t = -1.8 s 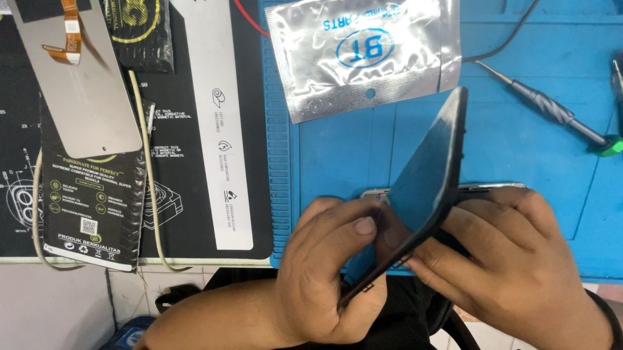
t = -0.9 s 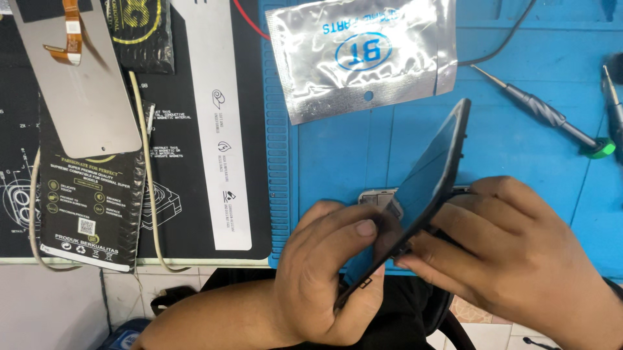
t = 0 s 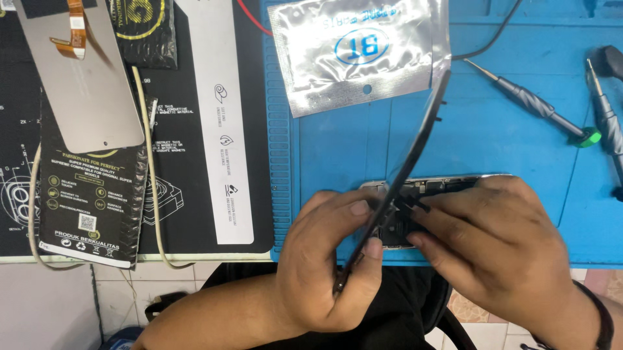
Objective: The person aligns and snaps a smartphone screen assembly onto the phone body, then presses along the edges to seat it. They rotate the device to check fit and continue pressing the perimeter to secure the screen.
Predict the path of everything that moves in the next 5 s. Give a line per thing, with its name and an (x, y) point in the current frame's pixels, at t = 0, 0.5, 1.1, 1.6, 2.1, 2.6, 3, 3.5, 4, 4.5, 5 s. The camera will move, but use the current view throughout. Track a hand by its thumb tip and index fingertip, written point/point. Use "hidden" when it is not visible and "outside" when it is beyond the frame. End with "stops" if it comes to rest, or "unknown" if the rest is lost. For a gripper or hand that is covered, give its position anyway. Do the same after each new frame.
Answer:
black smartphone screen assembly: (397, 185) (431, 251) (452, 306) (457, 283) (453, 265) (514, 294) (522, 311) (536, 289) (519, 278) (522, 267) (501, 260)
left hand: (371, 244)/(360, 203) outside/(419, 322) outside outside outside/(433, 320) outside outside outside/(466, 327) (441, 334)/(477, 290) (446, 306)/(473, 261) (432, 299)/(455, 251)
right hand: (415, 241)/(420, 214) (477, 334)/(468, 282) outside/(479, 327) (469, 325)/(476, 308) (475, 298)/(481, 287) (476, 309)/(485, 290) (463, 315)/(486, 289) (521, 305)/(517, 283) (471, 292)/(484, 286) (456, 283)/(466, 274) (444, 278)/(454, 271)

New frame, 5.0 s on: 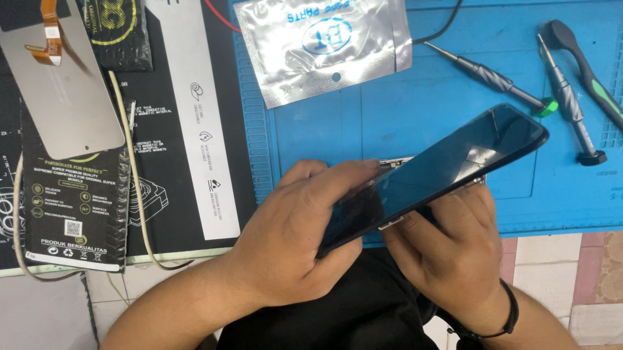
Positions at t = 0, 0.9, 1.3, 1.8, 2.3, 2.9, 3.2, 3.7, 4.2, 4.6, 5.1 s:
black smartphone screen assembly: (435, 179) (410, 168) (404, 159) (400, 152) (408, 145) (408, 150) (416, 155) (472, 174) (492, 169) (481, 158) (476, 157)
left hand: (358, 235)/(369, 163) (343, 228)/(347, 160) (338, 215)/(331, 155) (340, 205)/(328, 148) (349, 198)/(333, 136) (352, 206)/(342, 150) (362, 210)/(368, 159) (411, 220)/(431, 179) (407, 229)/(408, 169) (370, 204)/(387, 168) (376, 197)/(389, 160)
right hand: (383, 219)/(391, 206) (368, 215)/(373, 201) (367, 212)/(372, 186) (371, 209)/(374, 179) (376, 199)/(384, 169) (380, 209)/(386, 181) (395, 205)/(405, 185) (547, 141)/(578, 77) (569, 141)/(595, 112) (554, 145)/(575, 119) (539, 146)/(563, 129)

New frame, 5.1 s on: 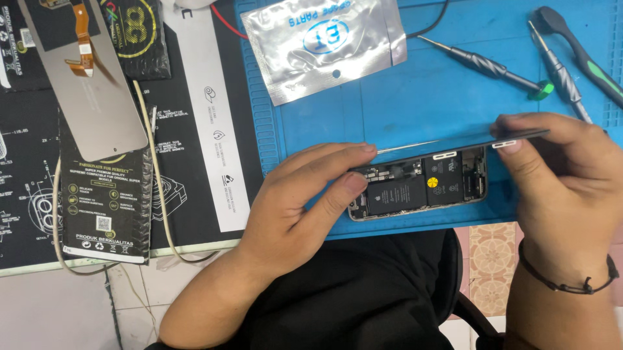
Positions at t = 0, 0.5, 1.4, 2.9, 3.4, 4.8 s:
black smartphone screen assembly: (443, 150) (435, 146) (458, 172) (468, 166) (464, 162) (471, 146)
left hand: (359, 184)/(370, 154) (358, 210)/(331, 154) (379, 211)/(372, 158) (371, 202)/(382, 160) (390, 199)/(389, 165) (386, 176)/(397, 155)
right hand: (501, 139)/(518, 124) (494, 139)/(510, 123) (517, 154)/(530, 142) (525, 151)/(543, 143) (520, 144)/(538, 133) (520, 133)/(537, 122)

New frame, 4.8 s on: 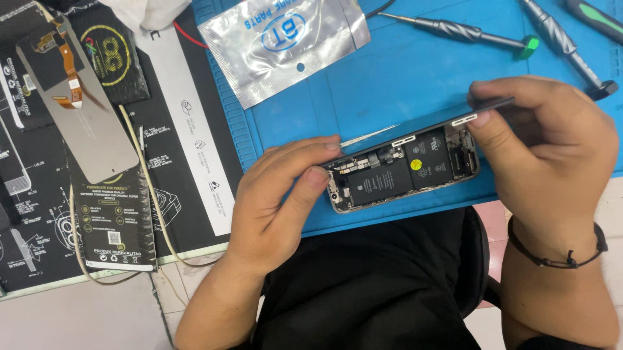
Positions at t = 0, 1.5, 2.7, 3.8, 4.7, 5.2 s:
black smartphone screen assembly: (414, 130) (394, 123) (372, 111) (372, 104) (366, 115) (369, 113)
left hand: (323, 174)/(335, 150) (347, 147)/(346, 137) (322, 136)/(322, 124) (320, 134)/(321, 120) (314, 143)/(316, 130) (318, 142)/(320, 126)
right hand: (472, 109)/(489, 94) (386, 168)/(370, 147) (366, 150)/(349, 140) (367, 159)/(350, 140) (358, 171)/(345, 150) (375, 164)/(367, 142)

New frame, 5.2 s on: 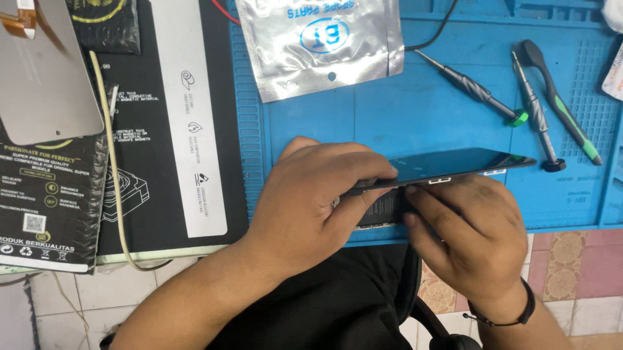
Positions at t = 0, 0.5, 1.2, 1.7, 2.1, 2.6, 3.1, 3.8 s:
black smartphone screen assembly: (435, 169) (444, 169) (454, 155) (459, 144) (462, 141) (459, 128) (458, 119) (452, 115)
left hand: (382, 190)/(390, 174) (391, 190)/(395, 174) (407, 175)/(407, 161) (408, 164)/(411, 150) (411, 164)/(411, 146) (411, 151)/(412, 135) (409, 143)/(409, 123) (406, 141)/(405, 120)
right hand: (410, 214)/(414, 193) (408, 214)/(413, 191) (415, 211)/(422, 188) (410, 202)/(417, 175) (439, 173)/(456, 160) (425, 165)/(434, 149) (434, 159)/(426, 147) (424, 154)/(425, 142)

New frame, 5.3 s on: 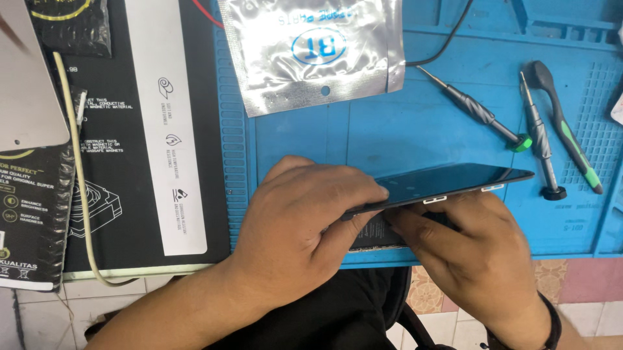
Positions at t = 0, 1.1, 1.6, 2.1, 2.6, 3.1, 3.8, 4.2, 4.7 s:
black smartphone screen assembly: (433, 187) (428, 196) (425, 207) (430, 209) (440, 205) (430, 187) (424, 176) (425, 181) (429, 184)
gray precision screwdriver with black cap: (538, 134) (538, 134) (530, 160) (587, 222) (557, 289) (463, 276) (456, 272) stops
left hand: (371, 212)/(377, 195) (366, 226)/(370, 208) (364, 231)/(364, 213) (373, 232)/(374, 214) (382, 229)/(383, 211) (371, 216)/(374, 195) (360, 204)/(366, 182) (361, 208)/(368, 189) (365, 212)/(369, 191)
right hand: (406, 232)/(395, 215) (395, 242)/(396, 228) (543, 192)/(557, 173) (613, 257)/(599, 243) (499, 245)/(520, 236) (400, 231)/(423, 227) (391, 218)/(409, 215) (392, 222)/(409, 217) (391, 224)/(410, 220)

